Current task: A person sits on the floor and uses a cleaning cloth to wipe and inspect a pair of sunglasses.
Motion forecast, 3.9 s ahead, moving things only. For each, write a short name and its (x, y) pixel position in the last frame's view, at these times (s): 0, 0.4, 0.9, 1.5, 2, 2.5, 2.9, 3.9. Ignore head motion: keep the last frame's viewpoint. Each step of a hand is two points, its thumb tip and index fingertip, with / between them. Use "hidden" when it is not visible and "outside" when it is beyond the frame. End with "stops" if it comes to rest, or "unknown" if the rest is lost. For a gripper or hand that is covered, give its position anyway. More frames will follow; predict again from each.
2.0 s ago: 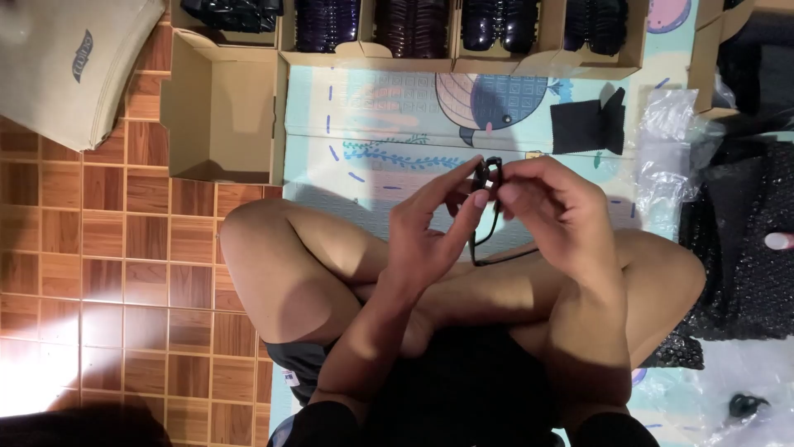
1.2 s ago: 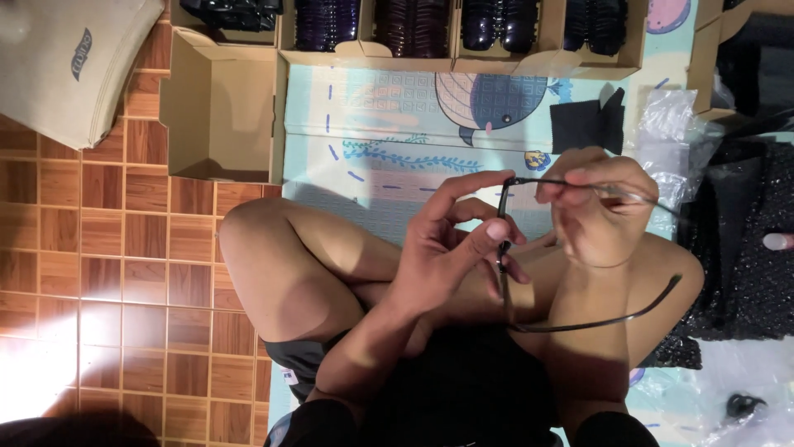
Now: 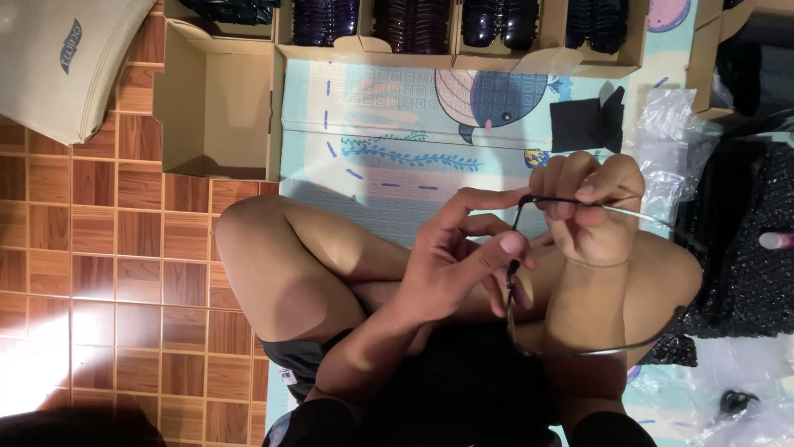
black sunglasses: (512, 264) (488, 209) (489, 182) (475, 156) (469, 160) (486, 157) (454, 165) (485, 178)
left hand: (512, 243)/(519, 196) (496, 216)/(479, 159) (505, 208)/(520, 188) (476, 186)/(482, 156) (471, 179)/(479, 162) (506, 197)/(495, 169) (466, 178)/(474, 174) (469, 182)/(506, 179)
right hand: (587, 217)/(586, 199) (574, 135)/(581, 138) (570, 162)/(542, 173) (532, 185)/(523, 197) (527, 171)/(528, 176) (514, 168)/(513, 171) (542, 162)/(536, 168) (565, 193)/(545, 170)

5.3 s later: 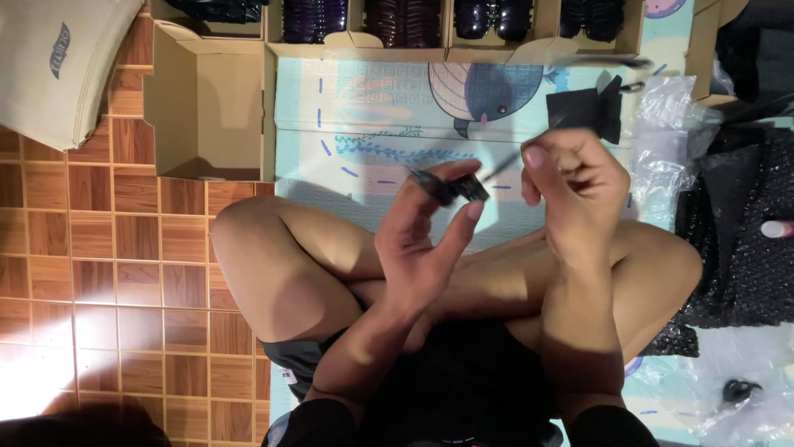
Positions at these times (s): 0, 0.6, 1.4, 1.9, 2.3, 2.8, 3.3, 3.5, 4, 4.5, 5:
black sunglasses: (452, 189) (503, 182) (472, 177) (463, 182) (459, 164) (431, 160) (457, 163) (426, 154) (449, 156) (436, 153) (467, 174)
left hand: (481, 207)/(461, 173) (496, 193)/(494, 150) (497, 207)/(477, 157) (487, 206)/(499, 177) (503, 223)/(473, 167) (480, 217)/(444, 176) (492, 227)/(466, 178) (480, 205)/(447, 168) (491, 223)/(466, 183) (485, 219)/(464, 180) (494, 229)/(473, 185)
right hand: (529, 149)/(528, 147) (585, 159)/(560, 166) (552, 169)/(534, 179) (521, 174)/(505, 205) (535, 163)/(512, 178) (516, 184)/(508, 181) (502, 185)/(489, 196) (515, 177)/(512, 172) (511, 180)/(495, 187) (518, 181)/(505, 182) (523, 193)/(505, 194)

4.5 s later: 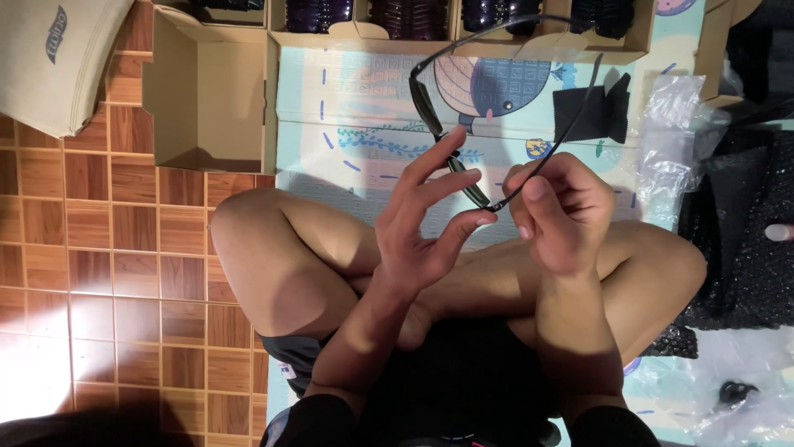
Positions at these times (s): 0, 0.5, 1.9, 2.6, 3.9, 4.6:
black sunglasses: (447, 147) (478, 169) (471, 172) (483, 175) (495, 200) (474, 184)
left hand: (496, 215)/(476, 175) (505, 226)/(484, 180) (495, 195)/(495, 164) (507, 211)/(516, 188) (507, 211)/(483, 156) (431, 172)/(417, 193)
right hand: (530, 178)/(515, 178) (535, 190)/(515, 190) (549, 173)/(530, 170) (549, 179)/(521, 204) (554, 173)/(538, 151) (474, 206)/(490, 176)

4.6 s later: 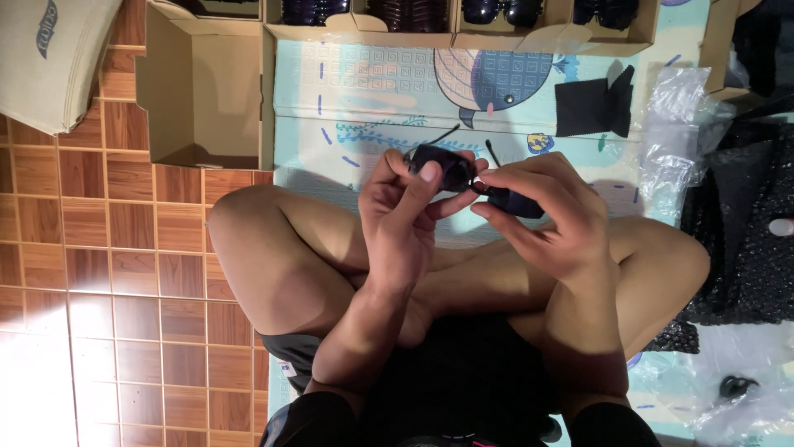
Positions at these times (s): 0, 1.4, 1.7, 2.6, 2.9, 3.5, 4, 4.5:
black sunglasses: (474, 183) (458, 184) (447, 176) (437, 162) (445, 142) (505, 112) (478, 177) (441, 172)
left hand: (430, 170)/(416, 191) (458, 205)/(424, 176) (427, 177)/(415, 172) (443, 181)/(435, 176) (456, 170)/(448, 161) (446, 161)/(525, 152) (485, 184)/(478, 165) (450, 175)/(443, 162)
right hand: (474, 204)/(490, 174) (480, 233)/(503, 189) (471, 213)/(490, 197) (458, 205)/(477, 158) (486, 169)/(485, 141) (536, 131)/(527, 120) (521, 184)/(503, 179) (518, 169)/(525, 159)

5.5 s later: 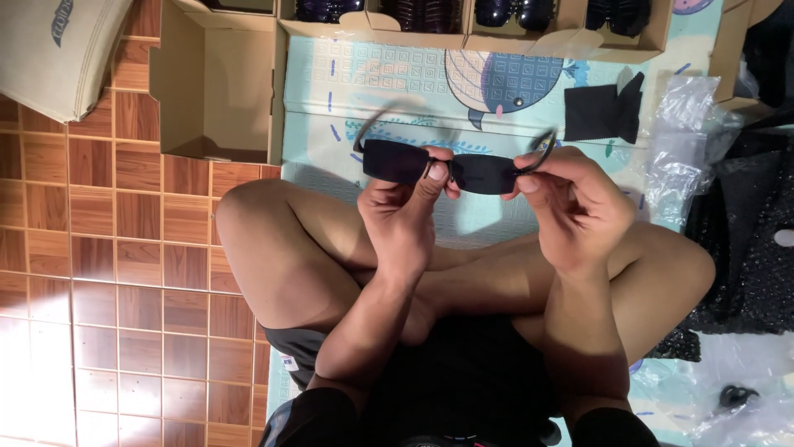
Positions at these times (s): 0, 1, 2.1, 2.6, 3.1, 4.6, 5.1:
black sunglasses: (443, 165) (497, 186) (479, 166) (512, 182) (512, 177) (551, 225) (554, 229)
left hand: (441, 165)/(443, 160) (489, 189)/(494, 187) (475, 173)/(485, 164) (494, 184)/(510, 177) (486, 181)/(509, 179) (558, 241)/(554, 233) (562, 243)/(557, 237)
right hand: (522, 174)/(520, 164) (600, 130)/(583, 144) (649, 123)/(632, 102) (635, 165)/(640, 133) (674, 163)/(608, 207) (628, 182)/(575, 183) (624, 192)/(546, 198)

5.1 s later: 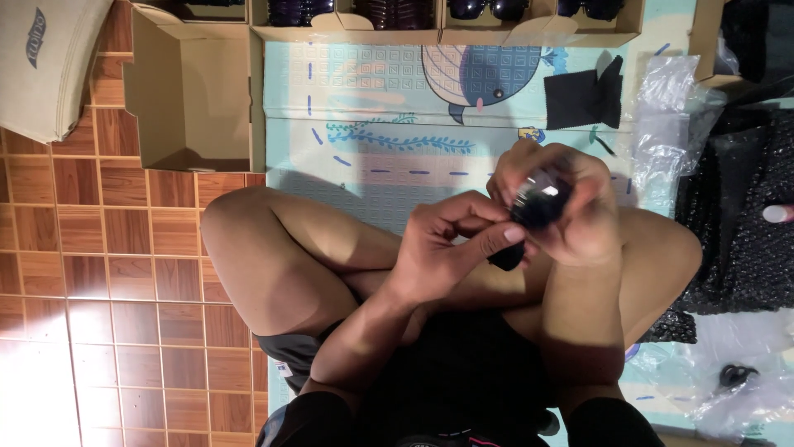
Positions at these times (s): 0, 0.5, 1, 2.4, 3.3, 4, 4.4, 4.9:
black sunglasses: (524, 221) (530, 170) (576, 125) (551, 192) (448, 215) (455, 180) (457, 163) (427, 150)
small pink spray bottle with white cap: (779, 214) (779, 214) (779, 214) (792, 232) (489, 170) (504, 148) (508, 149) (509, 131)
left hand: (531, 235)/(525, 229) (522, 263)/(526, 172) (436, 174)/(422, 144) (548, 231)/(549, 204) (444, 222)/(437, 205) (442, 202)/(450, 177) (441, 188)/(452, 161) (427, 180)/(429, 151)
right hand: (588, 180)/(517, 190) (542, 151)/(512, 149) (585, 126)/(585, 107) outside/(783, 218) (453, 182)/(451, 171) (483, 139)/(493, 164) (499, 135)/(494, 158) (534, 124)/(505, 136)

